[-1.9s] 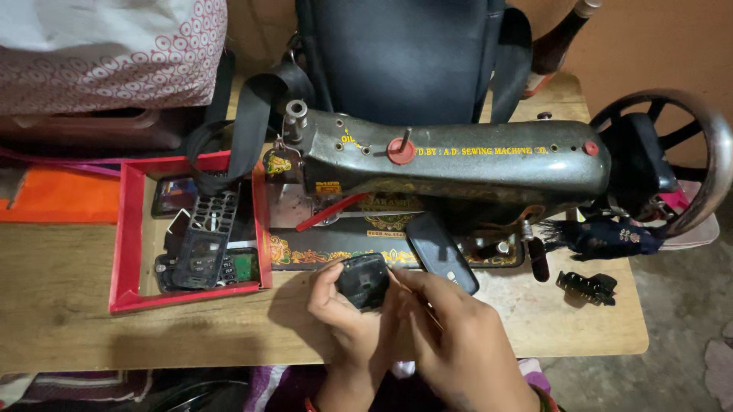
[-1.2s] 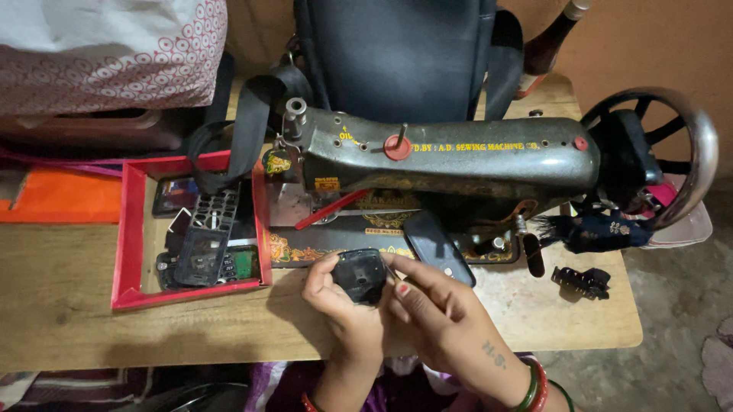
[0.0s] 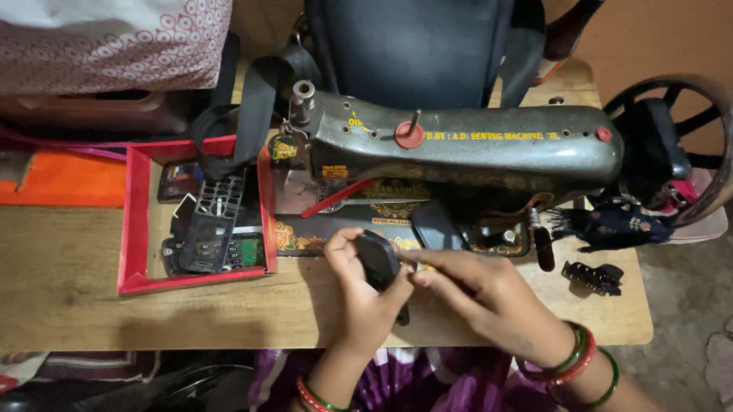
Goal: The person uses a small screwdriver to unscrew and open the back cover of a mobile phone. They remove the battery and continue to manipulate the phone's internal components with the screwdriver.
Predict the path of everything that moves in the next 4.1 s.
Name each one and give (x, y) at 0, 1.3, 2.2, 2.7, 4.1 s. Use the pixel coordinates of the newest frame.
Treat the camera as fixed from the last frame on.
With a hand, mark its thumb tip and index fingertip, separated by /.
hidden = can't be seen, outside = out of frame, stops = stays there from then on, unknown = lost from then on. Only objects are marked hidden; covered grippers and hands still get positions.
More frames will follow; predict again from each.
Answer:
black mobile phone body: (380, 265) (394, 267) (391, 273) (388, 286) (391, 275)
small gold screwdriver: (421, 270) (431, 276) (423, 257) (438, 280) (437, 287)
left hand: (407, 269)/(363, 229) (391, 265)/(376, 244) (382, 262)/(369, 241) (363, 256)/(374, 251) (416, 287)/(391, 235)
right hand: (426, 282)/(413, 255) (431, 289)/(427, 269) (460, 283)/(433, 259) (432, 291)/(426, 281) (454, 312)/(440, 283)

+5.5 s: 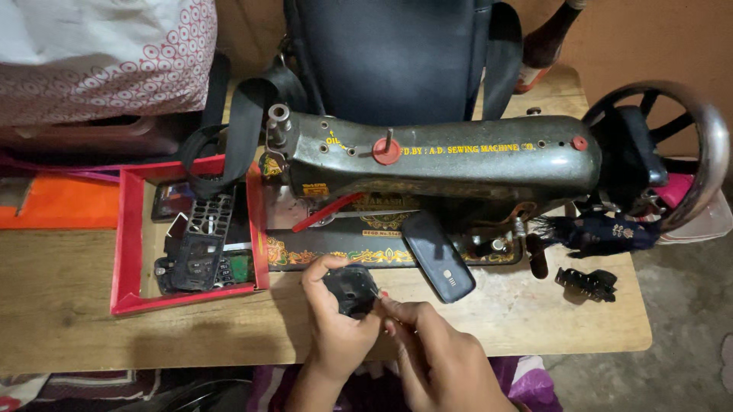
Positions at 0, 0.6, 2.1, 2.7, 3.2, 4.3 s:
black mobile phone body: (352, 291) (361, 293) (371, 298) (368, 294) (370, 305) (371, 298)
small gold screwdriver: (387, 307) (395, 301) (411, 291) (412, 324) (429, 326) (397, 300)
left hand: (385, 291)/(340, 261) (394, 296)/(347, 266) (395, 307)/(372, 258) (393, 300)/(365, 264) (396, 310)/(365, 276) (400, 300)/(365, 270)
right hand: (397, 335)/(392, 306) (404, 325)/(400, 293) (418, 310)/(411, 293) (427, 359)/(435, 343) (423, 339)/(417, 309) (414, 337)/(400, 280)

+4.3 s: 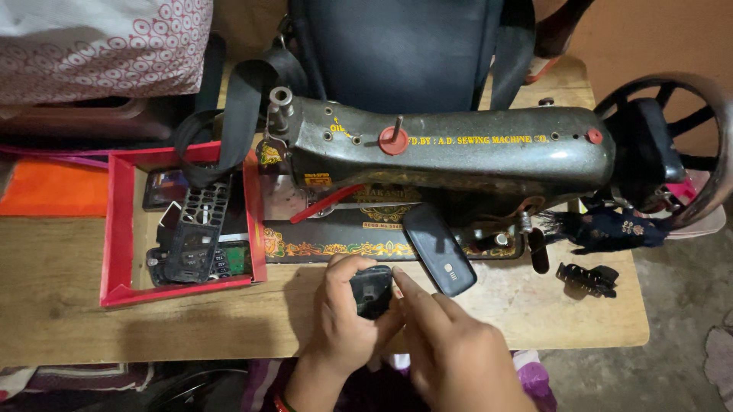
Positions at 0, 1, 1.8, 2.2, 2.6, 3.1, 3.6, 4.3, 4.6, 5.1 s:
small gold screwdriver: (399, 293) (403, 269) (405, 277) (399, 285) (400, 293) (406, 295) (408, 273) (407, 283) (398, 285) (439, 316)
left hand: (400, 293)/(365, 262) (397, 294)/(368, 244) (396, 299)/(378, 258) (395, 298)/(381, 266) (392, 298)/(374, 263) (411, 295)/(378, 259) (393, 289)/(374, 253) (388, 295)/(370, 259) (385, 295)/(368, 261) (392, 298)/(373, 264)
right hand: (415, 331)/(402, 272) (454, 302)/(411, 258) (438, 303)/(407, 274) (425, 307)/(399, 274) (434, 358)/(403, 280) (442, 342)/(414, 274) (421, 282)/(412, 289) (406, 295)/(393, 282) (400, 298)/(386, 277) (429, 296)/(399, 296)

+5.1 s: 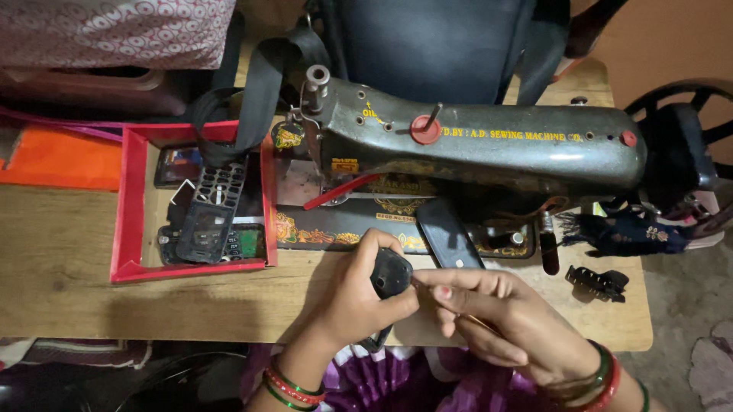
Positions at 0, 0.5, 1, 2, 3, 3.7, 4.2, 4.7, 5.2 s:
small gold screwdriver: (460, 312) (454, 310) (433, 305) (434, 280) (422, 278) (436, 299) (426, 295) (427, 286) (422, 262)
left hand: (412, 292)/(395, 257) (413, 289)/(392, 258) (413, 288)/(391, 254) (417, 284)/(385, 248) (416, 295)/(404, 249) (420, 287)/(389, 263) (432, 293)/(382, 255) (424, 283)/(380, 254) (417, 281)/(381, 247)
right hand: (452, 292)/(419, 290) (454, 315)/(439, 292) (434, 306)/(428, 304) (435, 292)/(436, 280) (441, 301)/(434, 280) (441, 304)/(435, 297) (430, 306)/(429, 296) (428, 288)/(420, 292) (453, 295)/(435, 256)

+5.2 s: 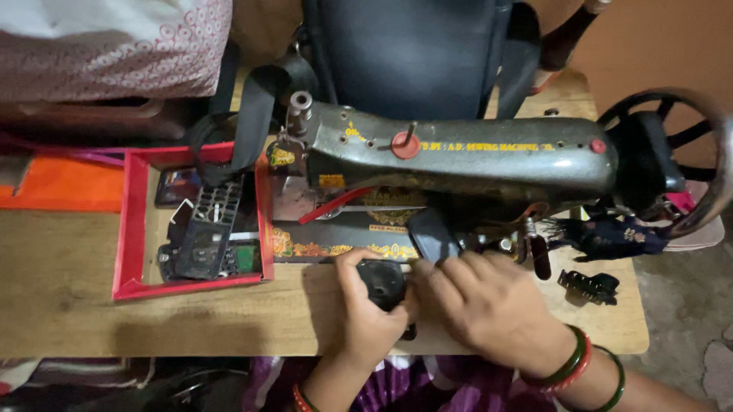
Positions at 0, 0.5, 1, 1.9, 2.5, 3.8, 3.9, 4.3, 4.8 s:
black mobile phone body: (383, 286) (386, 283) (387, 283) (397, 295) (392, 295) (394, 299) (399, 298) (386, 300) (396, 287)
small gold screwdriver: (410, 268) (416, 273) (425, 277) (440, 283) (443, 290) (438, 274) (428, 268) (416, 270) (418, 265)
black phone back cover: (434, 236) (434, 236) (434, 236) (434, 236) (434, 236) (434, 236) (434, 236) (427, 217) (416, 218)
left hand: (409, 287)/(373, 255) (411, 286)/(374, 252) (417, 284)/(376, 252) (418, 308)/(398, 264) (416, 307)/(397, 269) (421, 304)/(393, 254) (424, 301)/(393, 250) (385, 266)/(374, 242) (345, 289)/(347, 266)
right hand: (441, 300)/(423, 262) (416, 279)/(403, 265) (427, 290)/(397, 246) (455, 305)/(423, 271) (451, 301)/(418, 271) (444, 283)/(427, 268) (435, 281)/(422, 257) (430, 286)/(420, 249) (431, 303)/(437, 273)

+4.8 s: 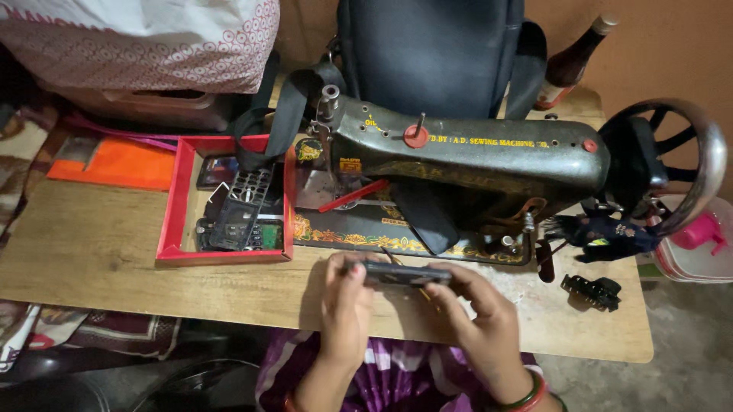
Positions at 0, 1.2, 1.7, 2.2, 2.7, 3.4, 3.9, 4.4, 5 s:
black mobile phone body: (401, 274) (439, 299) (437, 304) (436, 301) (420, 301) (422, 302) (404, 290) (404, 287) (406, 295)
left hand: (354, 270)/(358, 251) (420, 343)/(428, 307) (409, 313)/(406, 297) (416, 324)/(414, 291) (389, 309)/(389, 283) (396, 301)/(382, 264) (357, 285)/(339, 264) (355, 295)/(332, 276) (361, 302)/(330, 288)
right hand: (432, 292)/(440, 266) (456, 257)/(436, 238) (443, 271)/(417, 260) (455, 280)/(442, 264) (436, 279)/(427, 259) (451, 306)/(452, 274) (476, 303)/(458, 276) (449, 334)/(453, 269) (464, 332)/(460, 271)

